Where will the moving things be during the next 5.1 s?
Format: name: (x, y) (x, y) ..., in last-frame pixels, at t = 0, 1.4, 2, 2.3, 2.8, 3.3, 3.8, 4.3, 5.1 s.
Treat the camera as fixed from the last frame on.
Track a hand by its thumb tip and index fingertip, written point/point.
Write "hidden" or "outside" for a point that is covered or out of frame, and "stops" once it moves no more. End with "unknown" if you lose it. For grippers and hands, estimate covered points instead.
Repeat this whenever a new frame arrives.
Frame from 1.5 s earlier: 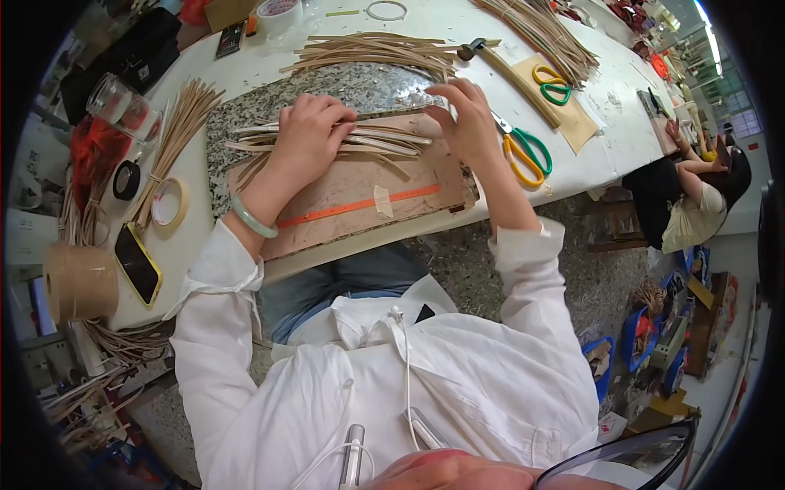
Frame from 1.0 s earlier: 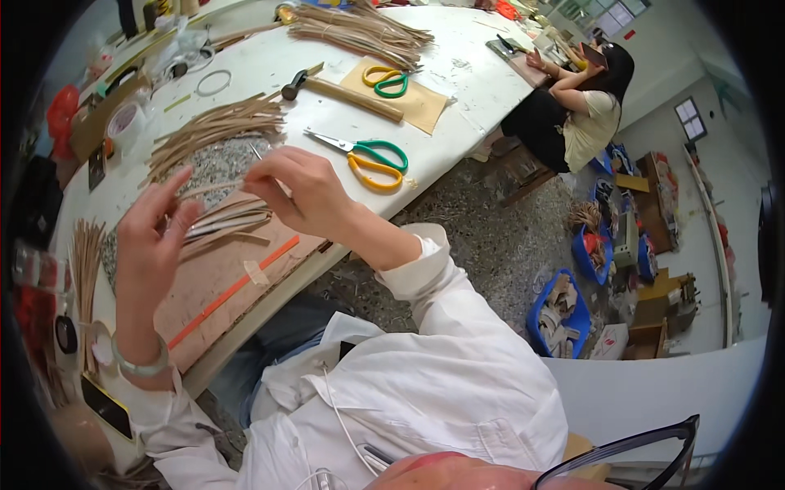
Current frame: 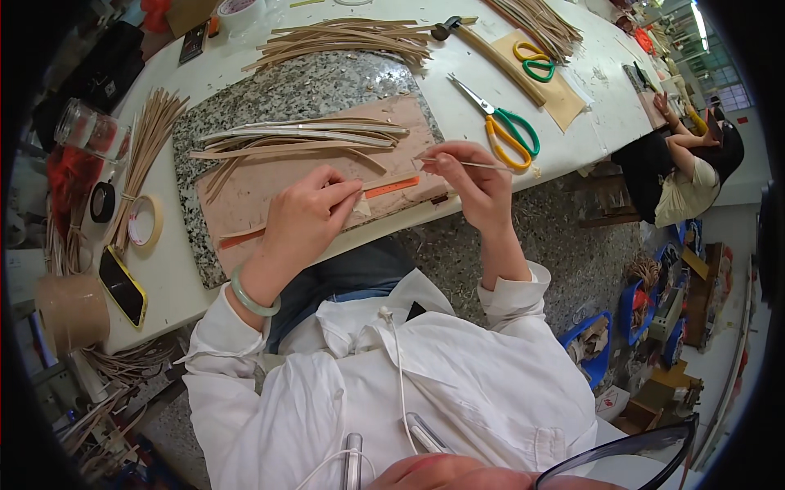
thin metal marking tool: (469, 164) (416, 164) (361, 166) (357, 167) (345, 167) (326, 174) (306, 180) (293, 184) (286, 175)
tan leather strip: (329, 196) (313, 205) (313, 206) (312, 206) (311, 207) (307, 208) (299, 211) (290, 214) (276, 221)
left hand: (353, 198)/(357, 187) (318, 231)/(328, 197) (338, 240)/(316, 205) (331, 247)/(307, 210) (324, 252)/(296, 205) (304, 257)/(284, 217) (297, 259)/(262, 221) (288, 259)/(263, 224) (280, 259)/(218, 205)
right hand: (443, 158)/(432, 147) (386, 174)/(382, 173) (344, 182)/(346, 177) (342, 183)/(344, 180) (324, 185)/(327, 185) (307, 191)/(310, 189) (290, 200)/(291, 196) (279, 202)/(279, 199) (269, 200)/(271, 197)

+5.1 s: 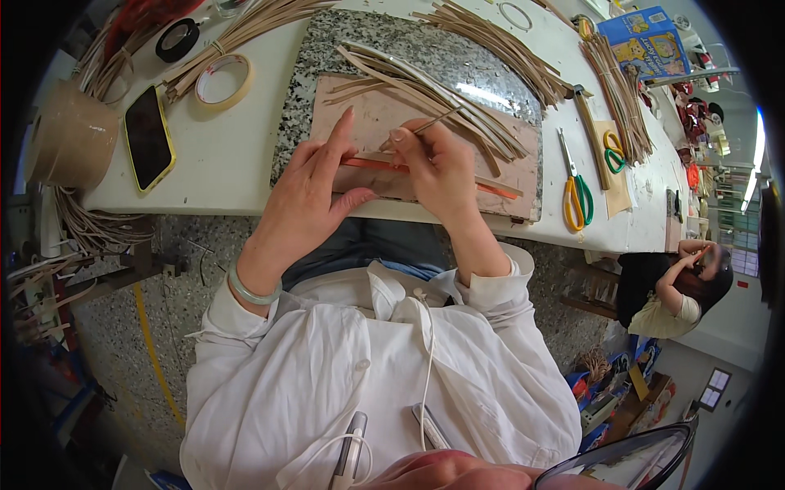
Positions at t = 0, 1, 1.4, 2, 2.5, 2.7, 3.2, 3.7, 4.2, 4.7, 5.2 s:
thin metal marking tool: (423, 127) (380, 129) (438, 140) (520, 164) (566, 181) (566, 203) (551, 212) (567, 210) (513, 179) (515, 177) (493, 163)
tan leather strip: (395, 162) (400, 164) (419, 164) (508, 44) hidden hidden hidden hidden hidden hidden hidden
tan leather strip: hidden hidden hidden hidden hidden hidden (442, 140) (426, 162) (430, 160) (427, 163) (424, 168)
left hand: (366, 198)/(350, 110) (365, 205)/(337, 105) (364, 190)/(345, 114) (459, 116)/(471, 92) (463, 123)/(469, 114) (469, 144)/(480, 136) (456, 161)/(472, 152) (440, 186)/(474, 174) (443, 187)/(474, 174) (422, 190)/(448, 170) (418, 191)/(440, 166)
right hand: (393, 138)/(393, 137) (359, 142)/(358, 138) (453, 163)/(448, 154) (499, 41)/(500, 32) (555, 166)/(550, 157) (555, 186)/(550, 177) (536, 191)/(534, 181) (556, 194)/(552, 181) (498, 180)/(498, 176) (497, 177)/(503, 173) (475, 164)/(476, 160)

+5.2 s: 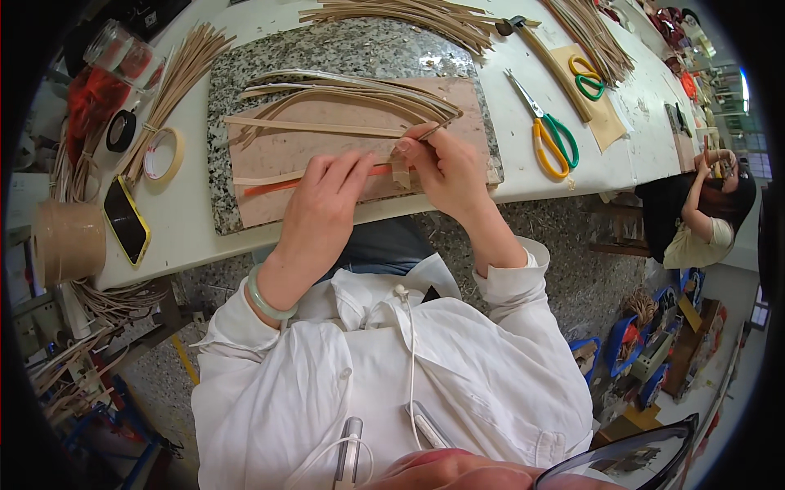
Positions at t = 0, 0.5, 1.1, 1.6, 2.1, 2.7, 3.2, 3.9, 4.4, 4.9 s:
thin metal marking tool: (424, 136) (404, 134) (392, 137) (373, 138) (357, 138) (336, 142) (324, 143) (307, 143) (294, 149) (381, 124)
tan leather strip: (351, 168) (351, 165) (347, 168) (342, 168) (334, 169) (328, 169) (320, 172) (315, 172) (314, 173) (331, 166)
left hand: (354, 192)/(366, 160) (364, 208)/(350, 166) (347, 214)/(334, 173) (332, 210)/(316, 169) (321, 209)/(305, 171) (310, 210)/(295, 161) (310, 210)/(270, 146) (305, 214)/(239, 142) (305, 214)/(220, 141) (295, 213)/(246, 139)
right hand: (404, 144)/(405, 139) (384, 146)/(387, 142) (369, 151)/(374, 148) (352, 152)/(356, 146) (334, 154)/(337, 150) (318, 154)/(320, 152) (304, 157)/(307, 154) (292, 160)/(294, 158) (280, 166)/(281, 161) (386, 155)/(376, 146)

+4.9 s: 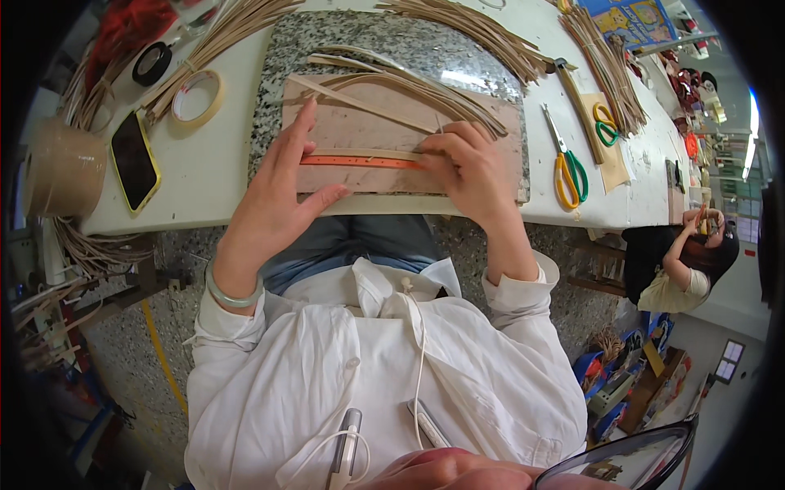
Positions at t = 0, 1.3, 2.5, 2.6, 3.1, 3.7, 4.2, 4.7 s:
thin metal marking tool: (439, 126) (568, 173) (499, 149) (499, 148) (484, 144) (460, 140) (445, 137) (429, 135)
tan leather strip: (386, 116) (395, 153) stops
left hand: (336, 190)/(310, 102) (411, 160)/(425, 155) (402, 165)/(430, 158) (398, 167)/(429, 156) (391, 176)/(424, 159) (406, 204)/(404, 157) (401, 206)/(390, 153) (388, 199)/(371, 148)
right hand: (435, 156)/(430, 145) (554, 153)/(552, 143) (481, 151)/(482, 149) (481, 152)/(481, 150) (463, 149)/(465, 144) (440, 145)/(439, 143) (420, 144)/(425, 144) (407, 142)/(409, 140)

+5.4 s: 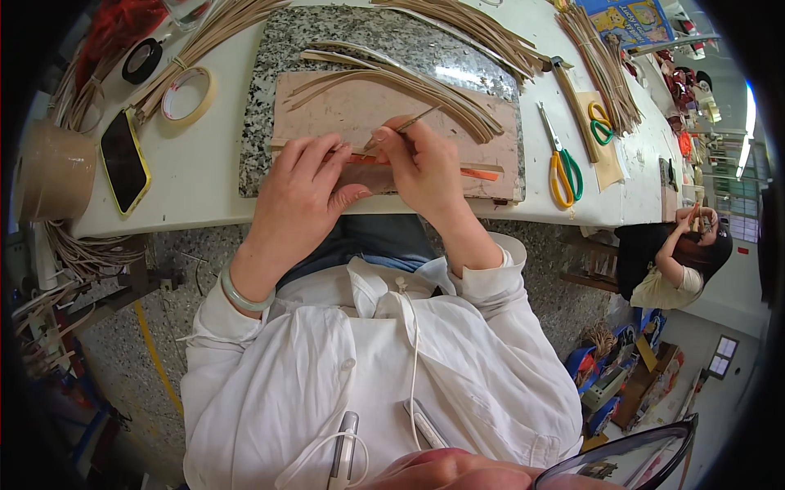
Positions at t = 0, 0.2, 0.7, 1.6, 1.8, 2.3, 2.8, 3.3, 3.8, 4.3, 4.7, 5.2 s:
thin metal marking tool: (405, 125) (396, 127) (386, 123) (364, 120) (367, 114) (363, 120) (437, 125) (499, 134) (547, 146) (538, 176) (541, 183) (504, 167)
tan leather strip: (385, 153) (384, 152) (379, 152) (373, 153) (372, 152) (374, 155) (386, 156) (489, 26) hidden hidden hidden hidden
left hand: (360, 194)/(346, 150) (357, 194)/(344, 152) (343, 188)/(336, 147) (311, 174)/(319, 109) (305, 174)/(315, 107) (298, 171)/(313, 104) (274, 128)/(279, 77) (424, 88)/(437, 77) (419, 93)/(435, 85) (402, 178)/(435, 151) (404, 187)/(431, 160) (406, 187)/(435, 160)
right hand: (379, 135)/(381, 135) (373, 137)/(377, 134) (365, 135)/(366, 131) (340, 131)/(344, 128) (339, 130)/(342, 129) (345, 127)/(343, 125) (413, 156)/(416, 152) (498, 32)/(498, 25) (531, 133)/(531, 128) (522, 162)/(522, 155) (527, 165)/(522, 156) (481, 169)/(482, 164)

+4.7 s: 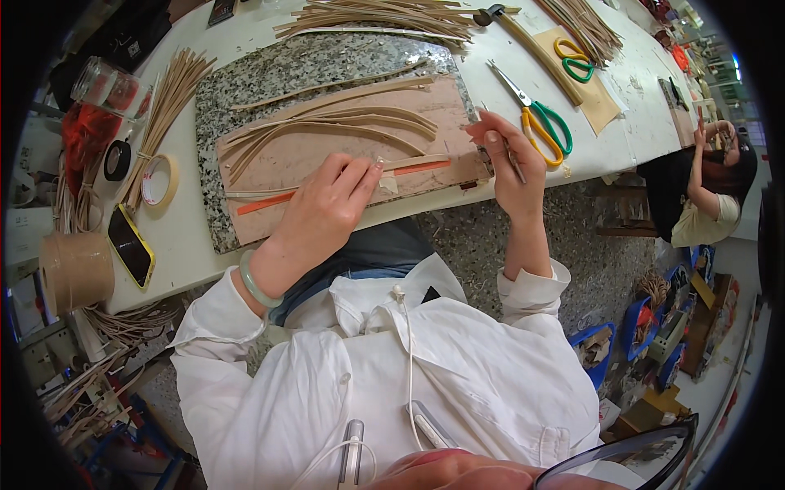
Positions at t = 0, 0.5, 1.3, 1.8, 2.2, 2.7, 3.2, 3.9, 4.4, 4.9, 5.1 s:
thin metal marking tool: (505, 149) (457, 147) (457, 140) (410, 143) (390, 141) (375, 144) (366, 137) (348, 144) (330, 146) (323, 145) (321, 150)
tan leather strip: (341, 179) (340, 178) (336, 182) (334, 184) (335, 181) (334, 181) (329, 177) (324, 180) stops
left hand: (356, 202)/(374, 167) (358, 201)/(378, 165) (332, 209)/(352, 172) (335, 210)/(352, 173) (334, 206)/(345, 175) (309, 219)/(323, 185) (306, 213)/(321, 180) (282, 220)/(298, 189) (276, 213)/(291, 191) (266, 221)/(284, 194) (264, 219)/(284, 192)
right hand: (483, 135)/(475, 127) (432, 158)/(432, 151) (430, 155)/(431, 150) (390, 156)/(391, 151) (373, 154)/(372, 147) (358, 159)/(358, 155) (345, 152)/(348, 152) (326, 162)/(330, 160) (313, 162)/(315, 162) (305, 166)/(310, 165) (302, 167)/(307, 164)

